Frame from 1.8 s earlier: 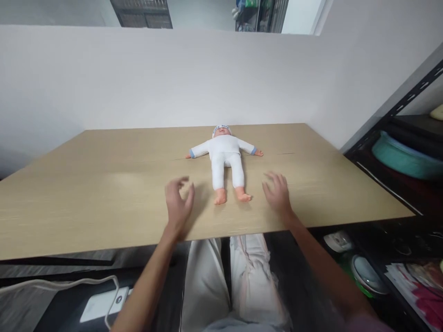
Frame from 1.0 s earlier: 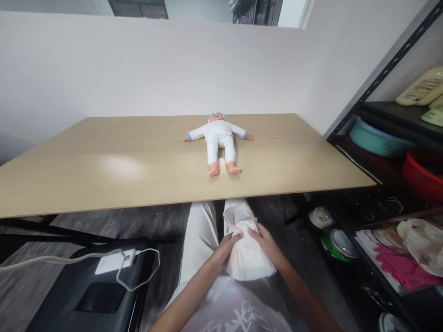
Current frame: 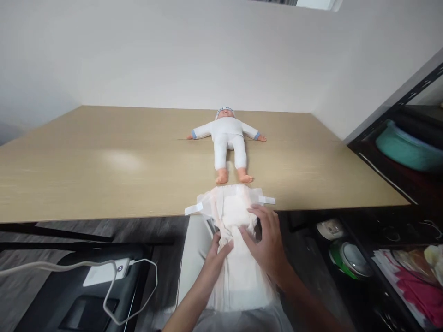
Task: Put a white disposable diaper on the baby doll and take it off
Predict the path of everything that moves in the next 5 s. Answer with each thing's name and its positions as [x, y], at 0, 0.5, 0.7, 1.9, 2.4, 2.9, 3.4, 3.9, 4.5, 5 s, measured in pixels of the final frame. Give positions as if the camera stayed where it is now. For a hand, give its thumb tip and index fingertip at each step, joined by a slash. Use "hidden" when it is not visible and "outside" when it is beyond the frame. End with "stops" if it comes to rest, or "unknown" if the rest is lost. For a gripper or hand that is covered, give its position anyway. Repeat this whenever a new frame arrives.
baby doll in white outfit: [228, 134] [228, 134] [228, 134] [228, 128] [226, 128] [225, 133] [224, 135] [226, 143] stops
white disposable diaper: [237, 238] [231, 218] [223, 206] [224, 168] [225, 161] [224, 160] [224, 160] [224, 160] [224, 140] [224, 145]
right hand: [243, 226]/[247, 212] [222, 211]/[220, 188] [222, 211]/[220, 189] [214, 147]/[218, 141] [232, 147]/[232, 147] [244, 161]/[235, 160] [247, 162]/[236, 164] [236, 174]/[232, 159] [235, 132]/[233, 134] [231, 130]/[232, 138]

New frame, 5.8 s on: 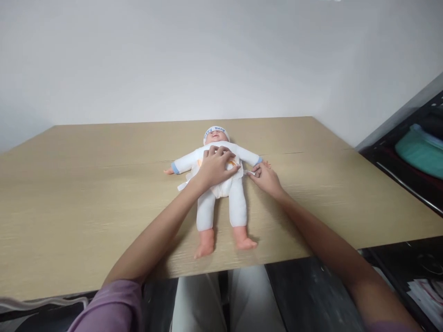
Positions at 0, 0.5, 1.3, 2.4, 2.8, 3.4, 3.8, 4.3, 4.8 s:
white disposable diaper: [223, 180] [223, 181] [221, 181] [219, 182] [219, 179] [214, 176] [219, 176] stops
left hand: [239, 167]/[235, 159] [239, 170]/[234, 159] [234, 170]/[233, 155] [206, 159]/[202, 167] [205, 159]/[203, 157] [211, 189]/[213, 193] [219, 194]/[210, 195] [214, 193]/[212, 193] [216, 193]/[208, 189]
right hand: [249, 173]/[254, 172] [249, 174]/[255, 176] [229, 163]/[230, 160] [205, 168]/[206, 151] [212, 161]/[207, 152] [218, 188]/[215, 184] [224, 195]/[229, 197] [222, 202]/[224, 193] [223, 200]/[225, 195]

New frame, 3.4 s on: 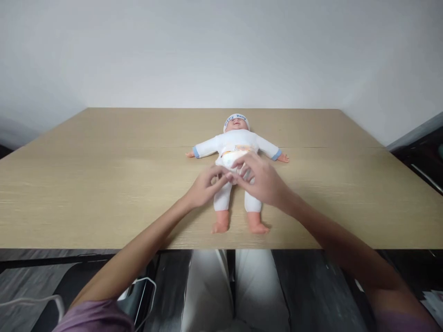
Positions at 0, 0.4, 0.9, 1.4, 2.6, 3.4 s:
left hand: [231, 174]/[231, 179] [236, 181]/[227, 181] [231, 179]/[229, 179] [233, 179]/[226, 175] [229, 169]/[228, 172] [214, 154]/[208, 146]
right hand: [237, 174]/[234, 170] [241, 182]/[245, 184] [238, 188]/[240, 181] [239, 187]/[242, 182] [246, 173]/[249, 175] [262, 153]/[267, 144]

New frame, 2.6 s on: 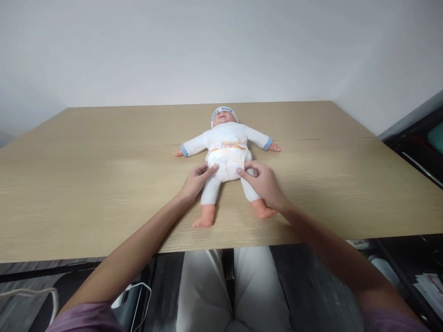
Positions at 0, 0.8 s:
left hand: [219, 166]/[220, 169] [204, 151]/[198, 143]
right hand: [237, 169]/[241, 171] [254, 147]/[259, 138]

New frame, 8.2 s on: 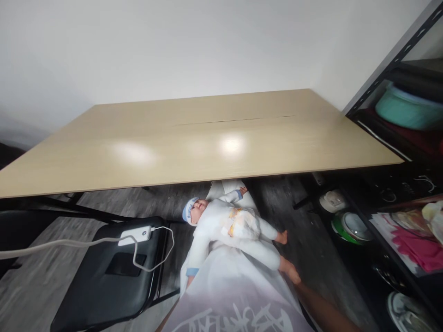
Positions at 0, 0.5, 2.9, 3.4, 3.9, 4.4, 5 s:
baby doll in white outfit: [223, 223] [223, 223] [224, 224] [225, 230] [222, 233] [225, 237] [223, 237]
white disposable diaper: [243, 224] [243, 224] [269, 246] [259, 227] [250, 211] [244, 199] [240, 193]

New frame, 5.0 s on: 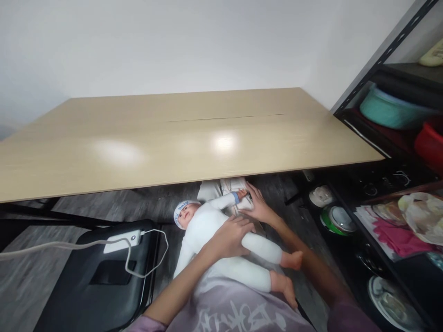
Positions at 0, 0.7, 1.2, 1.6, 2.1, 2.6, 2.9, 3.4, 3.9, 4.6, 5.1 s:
baby doll in white outfit: [218, 238] [216, 254] [234, 214] [228, 181] [220, 152] [215, 128] [214, 116] [214, 113] stops
white disposable diaper: [234, 192] [234, 190] [234, 190] [234, 190] [234, 190] [234, 190] [234, 190] [234, 190] [234, 190] [247, 225] [233, 195]
left hand: [248, 252]/[257, 236] [187, 265]/[169, 256] [199, 211]/[191, 195] [197, 171]/[191, 162] [195, 146]/[185, 145] [196, 124]/[186, 122] [194, 116]/[185, 111] [187, 120]/[179, 112] [229, 210]/[225, 211] [243, 213]/[242, 212] [232, 204]/[231, 197]
right hand: [238, 210]/[243, 184] [214, 223]/[210, 212] [253, 181]/[252, 173] [253, 161]/[254, 157] [240, 139]/[244, 137] [233, 118]/[238, 114] [233, 112]/[237, 107] [239, 117]/[243, 104] unknown

